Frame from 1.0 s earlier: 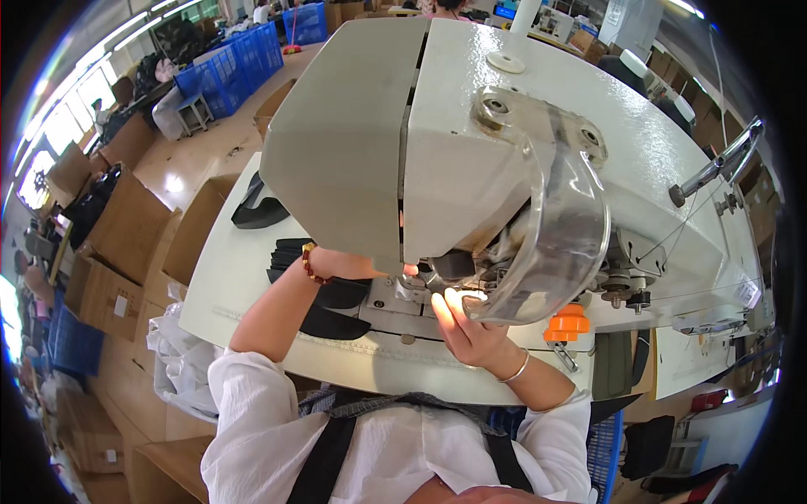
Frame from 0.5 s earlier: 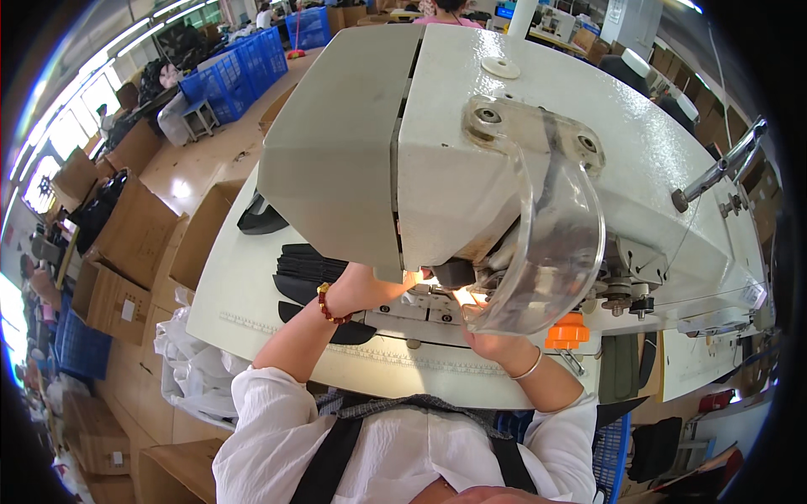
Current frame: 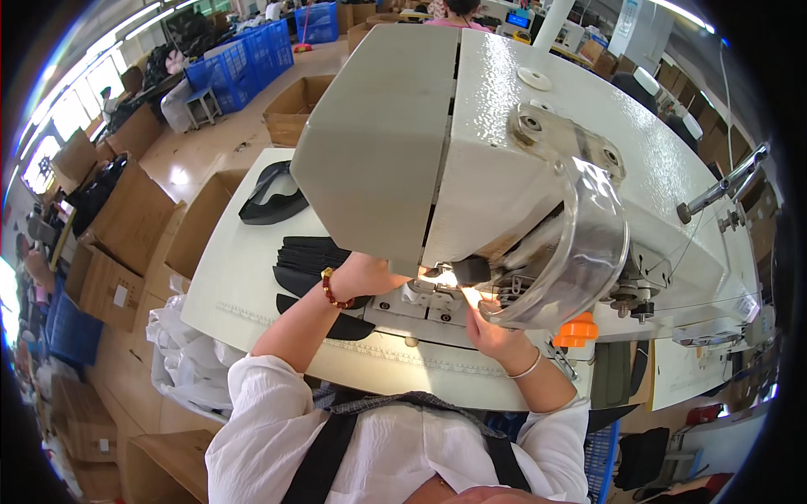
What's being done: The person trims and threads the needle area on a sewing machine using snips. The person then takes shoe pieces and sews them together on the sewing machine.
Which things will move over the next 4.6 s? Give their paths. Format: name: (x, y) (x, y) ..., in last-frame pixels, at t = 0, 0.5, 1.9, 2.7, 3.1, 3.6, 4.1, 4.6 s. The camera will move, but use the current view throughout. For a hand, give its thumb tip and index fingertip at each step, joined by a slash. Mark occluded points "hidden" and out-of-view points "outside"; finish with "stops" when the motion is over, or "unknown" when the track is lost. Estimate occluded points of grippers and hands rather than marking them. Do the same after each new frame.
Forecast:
black shoe upper with sewn-on panel: hidden (349, 250) (278, 203) (276, 209) stops
black loop-shaped shoe upper: hidden hidden hidden (511, 370) (464, 314) (431, 313) (437, 315) (450, 312)
curved black fabric panel: (332, 323) (332, 323) (332, 323) (355, 326) (397, 290) (414, 300) (419, 305) (420, 313)
left hand: (421, 280)/(422, 251) (336, 253)/(342, 228) (271, 214)/(272, 187) (364, 340)/(378, 317) (396, 300)/(411, 277) (412, 321)/(421, 297) (416, 317)/(427, 295) (424, 311)/(431, 288)
right hand: (471, 312)/(464, 299) (569, 321)/(562, 307) (571, 458)/(570, 458) (564, 376)/(563, 343) (428, 315)/(417, 308) (438, 331)/(435, 322) (455, 336)/(450, 317) (485, 313)/(483, 291)

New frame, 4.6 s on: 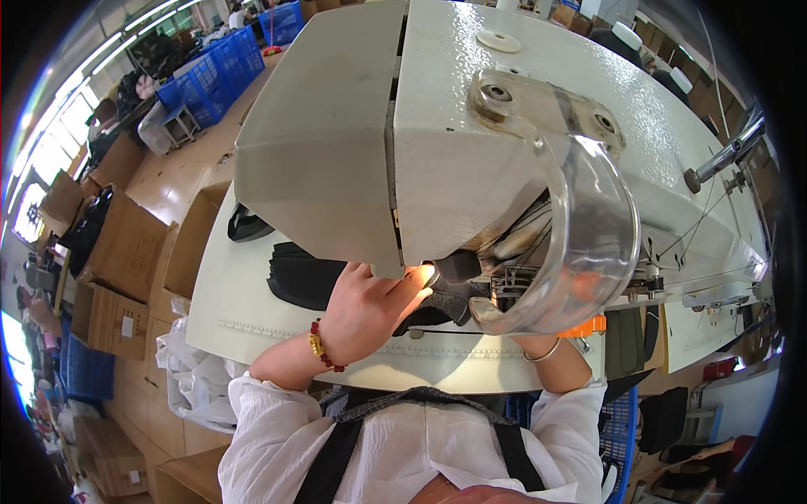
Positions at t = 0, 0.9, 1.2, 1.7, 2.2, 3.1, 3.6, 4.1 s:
black loop-shaped shoe upper: (450, 300) (427, 298) (432, 309) (440, 309) (449, 300) (443, 321) (452, 305) (450, 298)
curved black fabric panel: (416, 309) (397, 308) (400, 314) (408, 290) (424, 301) (396, 333) (406, 333) (407, 320)
left hand: (423, 304)/(426, 280) (378, 303)/(408, 290) (390, 314)/(413, 283) (429, 311)/(424, 288) (428, 313)/(426, 291) (406, 330)/(425, 317) (409, 330)/(425, 319) (406, 308)/(426, 289)
right hand: (487, 296)/(482, 273) (454, 309)/(439, 300) (448, 302)/(449, 299) (451, 314)/(446, 307) (433, 328)/(451, 320) (435, 316)/(438, 327) (437, 329)/(445, 334) (447, 313)/(455, 337)

